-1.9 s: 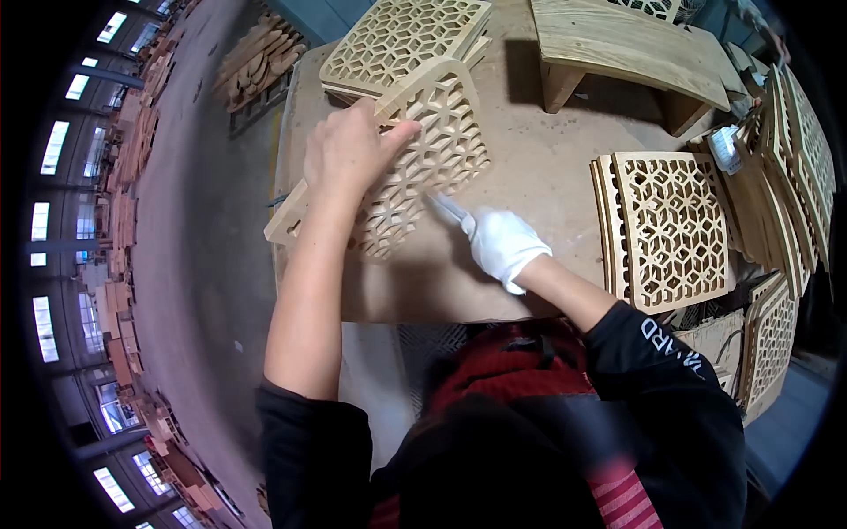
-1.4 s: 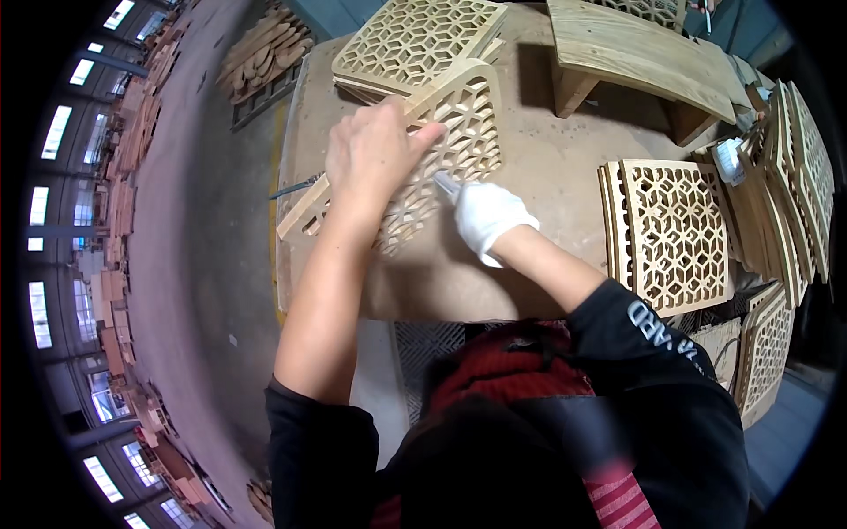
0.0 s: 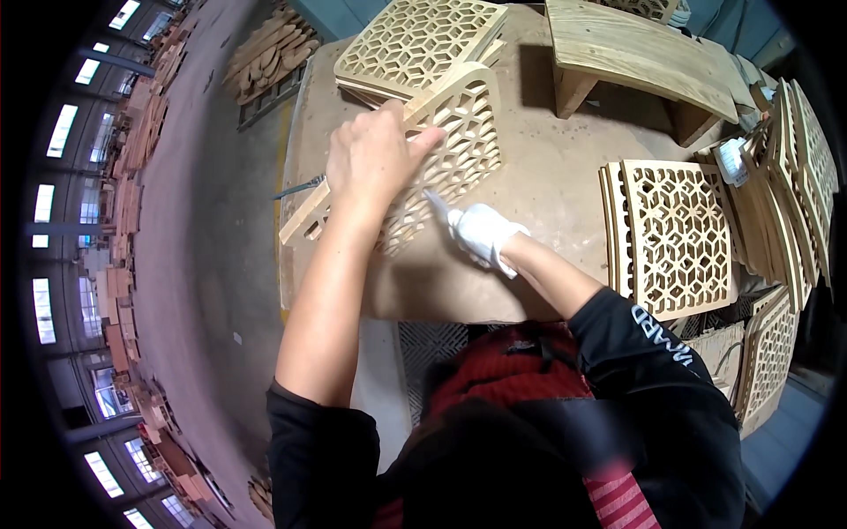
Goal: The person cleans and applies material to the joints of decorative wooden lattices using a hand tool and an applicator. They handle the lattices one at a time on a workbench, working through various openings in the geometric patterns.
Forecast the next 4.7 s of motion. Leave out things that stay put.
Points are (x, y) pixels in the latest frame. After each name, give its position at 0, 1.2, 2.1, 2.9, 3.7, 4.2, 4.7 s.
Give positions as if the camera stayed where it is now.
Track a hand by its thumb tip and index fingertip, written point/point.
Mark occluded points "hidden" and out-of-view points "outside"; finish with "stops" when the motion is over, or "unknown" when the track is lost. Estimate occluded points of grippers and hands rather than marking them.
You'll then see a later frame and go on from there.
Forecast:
narrow metal hand tool: (443, 212) (463, 239) (434, 218) (427, 214) (425, 218) (419, 197) (416, 217)
right hand: (431, 203)/(444, 231) (470, 240)/(475, 267) (436, 223)/(432, 217) (427, 224)/(428, 222) (430, 221)/(427, 223) (424, 215)/(418, 214) (420, 214)/(422, 222)

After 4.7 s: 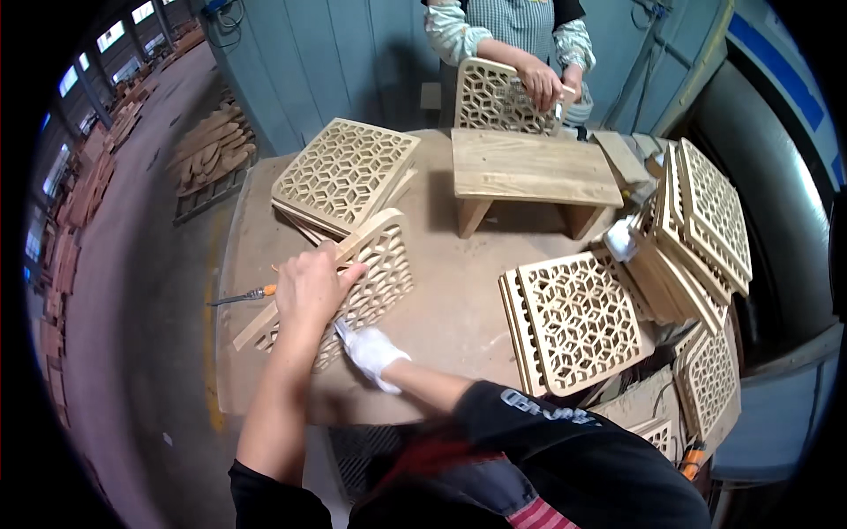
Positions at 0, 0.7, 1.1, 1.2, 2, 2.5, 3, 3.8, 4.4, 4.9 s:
wooden lattice panel: (339, 291) (347, 281) (366, 277) (358, 282) (353, 288) (346, 288) (364, 270) (357, 280) (359, 266) (360, 263)
narrow metal hand tool: (344, 331) hidden hidden hidden hidden (384, 328) (394, 315) (391, 309) stops
left hand: (366, 265)/(332, 262) (375, 258)/(353, 251) (393, 246)/(374, 243) (396, 240)/(378, 239) (364, 221)/(376, 233) (358, 211)/(363, 213) (368, 196)/(370, 194) (391, 225)/(374, 220) (395, 231)/(369, 225) (395, 226)/(375, 220)
right hand: (348, 329)/(349, 335) (354, 325)/(357, 337) (364, 300)/(371, 313) (373, 312)/(383, 328) (379, 319)/(388, 335) (376, 319)/(393, 337) (384, 314)/(398, 328) (383, 302)/(402, 309) (389, 300)/(392, 310) (380, 301)/(389, 311)

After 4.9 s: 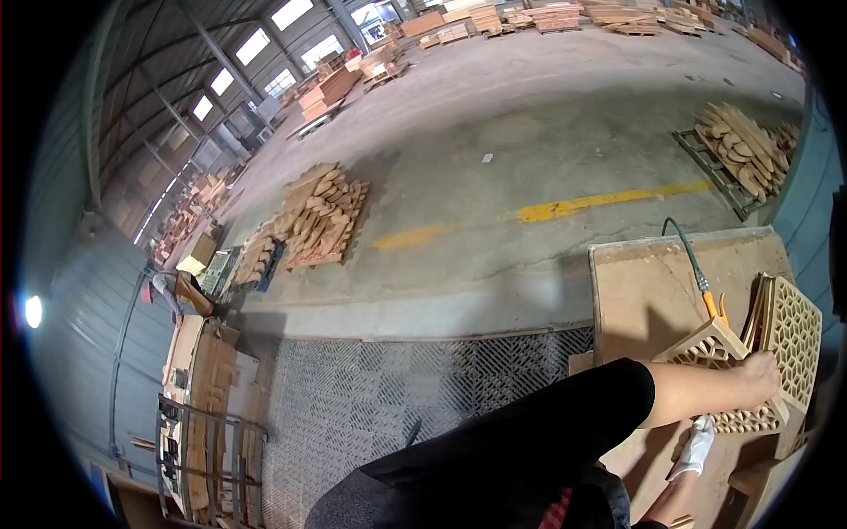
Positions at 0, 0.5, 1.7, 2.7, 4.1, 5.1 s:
wooden lattice panel: (725, 381) (725, 383) (738, 376) (733, 397) (726, 386) (727, 387)
narrow metal hand tool: (700, 423) (708, 425) (701, 391) hidden hidden hidden
left hand: (752, 409)/(757, 388) (757, 411)/(759, 396) (755, 404)/(759, 377) (770, 405)/(766, 409) (769, 396)/(770, 387) (765, 403)/(768, 397)
right hand: (704, 412)/(694, 420) (710, 414)/(701, 423) (704, 384)/(692, 388) (711, 416)/(701, 420) (706, 398)/(695, 403) (708, 402)/(697, 405)

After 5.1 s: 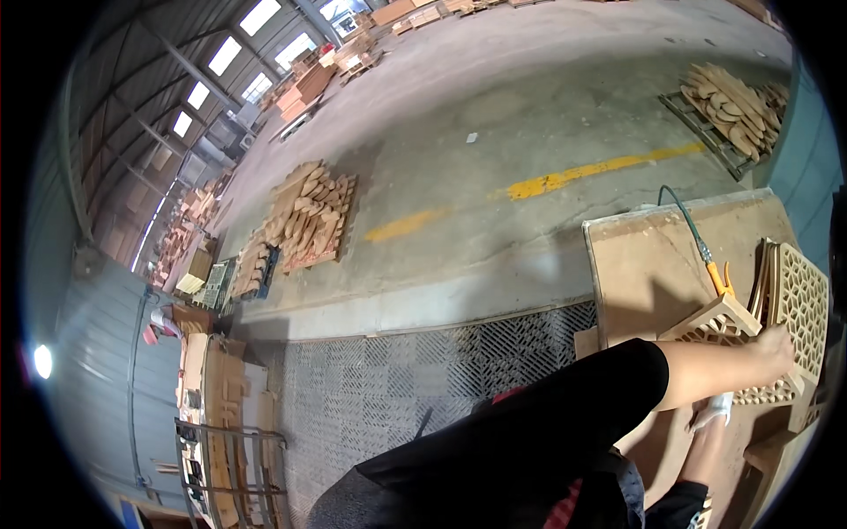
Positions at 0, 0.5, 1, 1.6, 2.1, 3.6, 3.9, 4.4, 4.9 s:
wooden lattice panel: (736, 357) (751, 345) (748, 342) (747, 363) (745, 364) (746, 366) (747, 368) (743, 359) (748, 373)
narrow metal hand tool: hidden hidden (696, 419) (706, 405) (716, 354) hidden hidden (708, 376) (702, 409)
left hand: (776, 371)/(779, 365) (769, 364)/(770, 334) (774, 346)/(772, 303) (769, 372)/(767, 338) (763, 380)/(774, 349) (768, 390)/(779, 360) (766, 390)/(779, 361) (766, 383)/(779, 352) (765, 394)/(776, 365)
right hand: (717, 374)/(706, 379) (705, 345)/(693, 348) (695, 424)/(674, 434) (708, 406)/(685, 417) (715, 351)/(706, 350) (708, 375)/(717, 361) (708, 374)/(707, 367) (699, 385)/(699, 375) (706, 375)/(708, 368)

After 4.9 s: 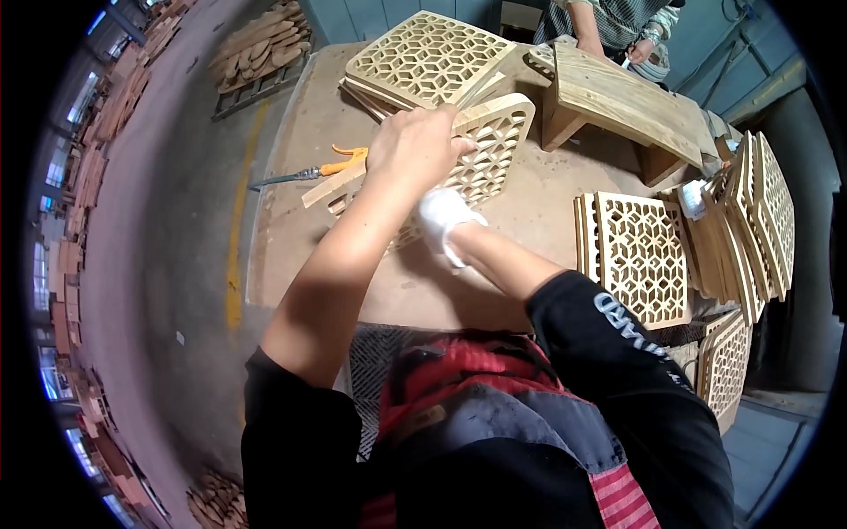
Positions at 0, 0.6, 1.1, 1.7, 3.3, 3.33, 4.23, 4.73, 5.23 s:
wooden lattice panel: (430, 168) (409, 176) (415, 173) (427, 176) (436, 176) (433, 175) (426, 178) stops
narrow metal hand tool: (461, 223) (504, 237) (467, 255) (494, 206) hidden hidden (531, 176) (513, 160) (508, 147)
left hand: (467, 145)/(441, 121) (450, 123)/(421, 116) (381, 166)/(368, 166) (379, 191)/(356, 173) (491, 148)/(487, 117) (489, 148)/(486, 116) (482, 147)/(476, 113) stops
right hand: (424, 213)/(420, 207) (509, 245)/(508, 267) (471, 261)/(476, 285) (499, 213)/(504, 230) (493, 148)/(500, 157) (491, 149)/(499, 157) (536, 183)/(532, 203) (522, 166)/(526, 180) (522, 169)/(526, 166)

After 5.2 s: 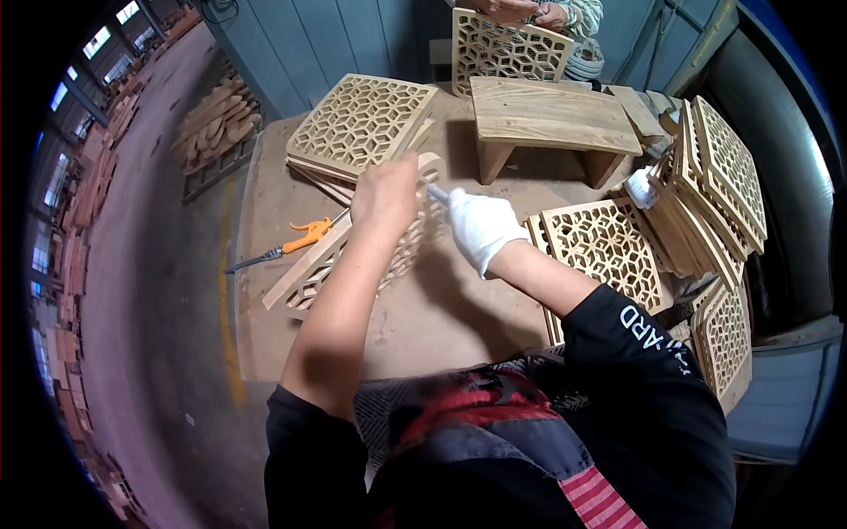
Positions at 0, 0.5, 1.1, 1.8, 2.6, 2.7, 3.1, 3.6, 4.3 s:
narrow metal hand tool: (442, 197) (442, 194) (437, 196) (433, 194) (457, 223) (451, 217) (441, 206) (436, 194) (430, 194)
right hand: (458, 214)/(462, 211) (437, 215)/(457, 211) (435, 212)/(446, 210) (439, 213)/(444, 209) (471, 226)/(473, 240) (463, 226)/(468, 236) (442, 208)/(444, 221) (444, 210)/(448, 213) (434, 208)/(441, 212)

